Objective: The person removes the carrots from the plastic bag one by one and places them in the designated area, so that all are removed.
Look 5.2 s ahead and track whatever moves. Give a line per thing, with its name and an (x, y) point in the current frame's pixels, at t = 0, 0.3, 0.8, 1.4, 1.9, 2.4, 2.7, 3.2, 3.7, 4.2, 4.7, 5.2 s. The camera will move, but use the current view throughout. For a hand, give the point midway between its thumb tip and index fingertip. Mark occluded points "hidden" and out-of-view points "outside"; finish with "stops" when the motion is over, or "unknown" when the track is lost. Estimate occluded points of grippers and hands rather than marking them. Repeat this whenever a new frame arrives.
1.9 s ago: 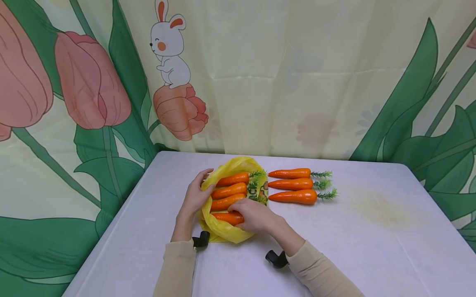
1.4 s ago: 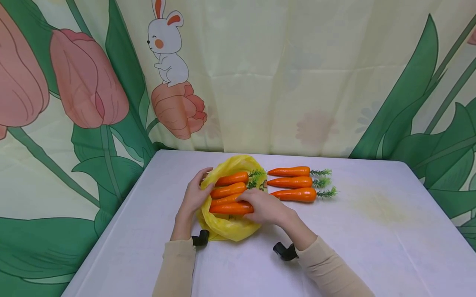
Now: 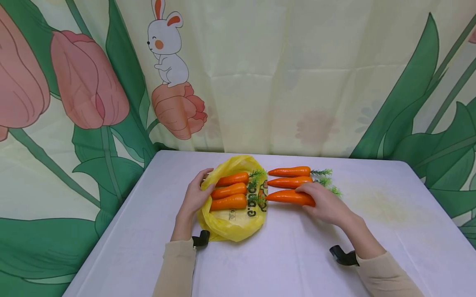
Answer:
orange toy carrot: (292, 197) (294, 202) (291, 210) (294, 208) stops
right hand: (302, 201) (305, 204) (302, 212) (308, 210) (311, 210) (300, 204) (288, 200) (266, 194) (247, 194) (236, 195) (232, 198) (233, 205)

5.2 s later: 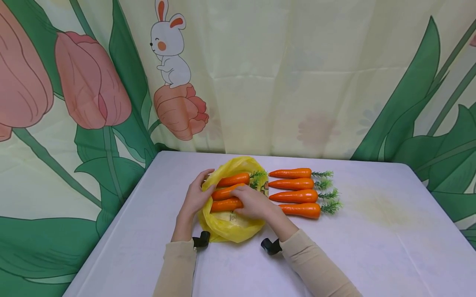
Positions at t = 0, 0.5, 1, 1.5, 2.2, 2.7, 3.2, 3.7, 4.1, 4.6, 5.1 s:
orange toy carrot: (228, 205) (228, 205) (233, 199) (254, 188) (299, 175) (327, 173) (343, 176) (353, 179) (354, 183) (354, 179) (355, 178)
right hand: (234, 205) (234, 205) (245, 200) (266, 188) (311, 176) (337, 176) (354, 179) (364, 183) (366, 184) (365, 182) (367, 180)

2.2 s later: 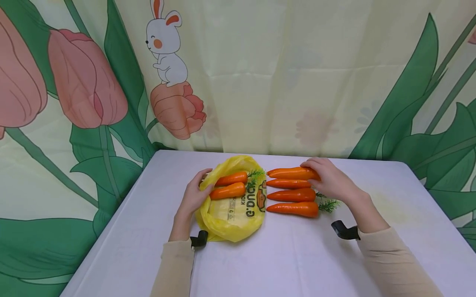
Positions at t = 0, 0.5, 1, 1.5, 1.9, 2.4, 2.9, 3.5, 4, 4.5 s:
orange toy carrot: (296, 174) (324, 173) (340, 175) (350, 178) (352, 182) (351, 178) (353, 177) (353, 176) (353, 177) (355, 185)
right hand: (309, 175) (334, 175) (352, 178) (361, 181) (364, 183) (362, 180) (364, 179) (364, 178) (358, 172) (341, 166)

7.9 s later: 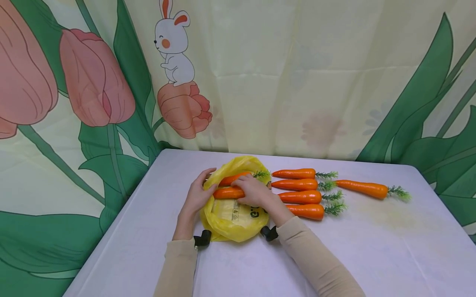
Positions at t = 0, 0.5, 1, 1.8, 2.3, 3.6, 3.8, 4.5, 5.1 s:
orange toy carrot: (231, 192) (231, 193) (242, 188) (281, 179) (310, 177) (367, 192) (368, 197) (368, 202) (368, 201)
right hand: (235, 195) (237, 194) (251, 190) (290, 181) (318, 179) (377, 197) (378, 200) (377, 206) (382, 205)

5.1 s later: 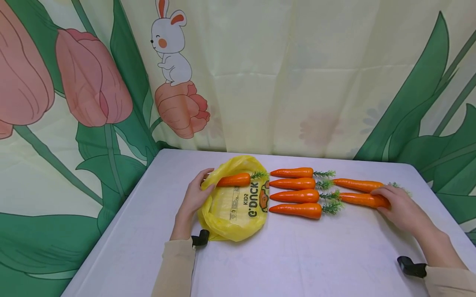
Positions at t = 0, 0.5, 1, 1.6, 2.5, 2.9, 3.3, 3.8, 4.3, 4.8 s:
right hand: (379, 204) (379, 201) (377, 200) (364, 192) (318, 179) (293, 175) (273, 176) (255, 175) (246, 178) (239, 179)

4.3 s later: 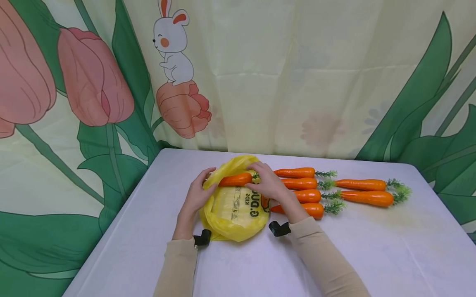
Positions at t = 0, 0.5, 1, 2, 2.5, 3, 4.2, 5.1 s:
orange toy carrot: (236, 180) (236, 180) (234, 180) (233, 185) (239, 181) (260, 177) (314, 182) (351, 195)
right hand: (247, 177) (240, 179) (238, 180) (239, 184) (247, 182) (269, 178) (325, 184) (362, 198)

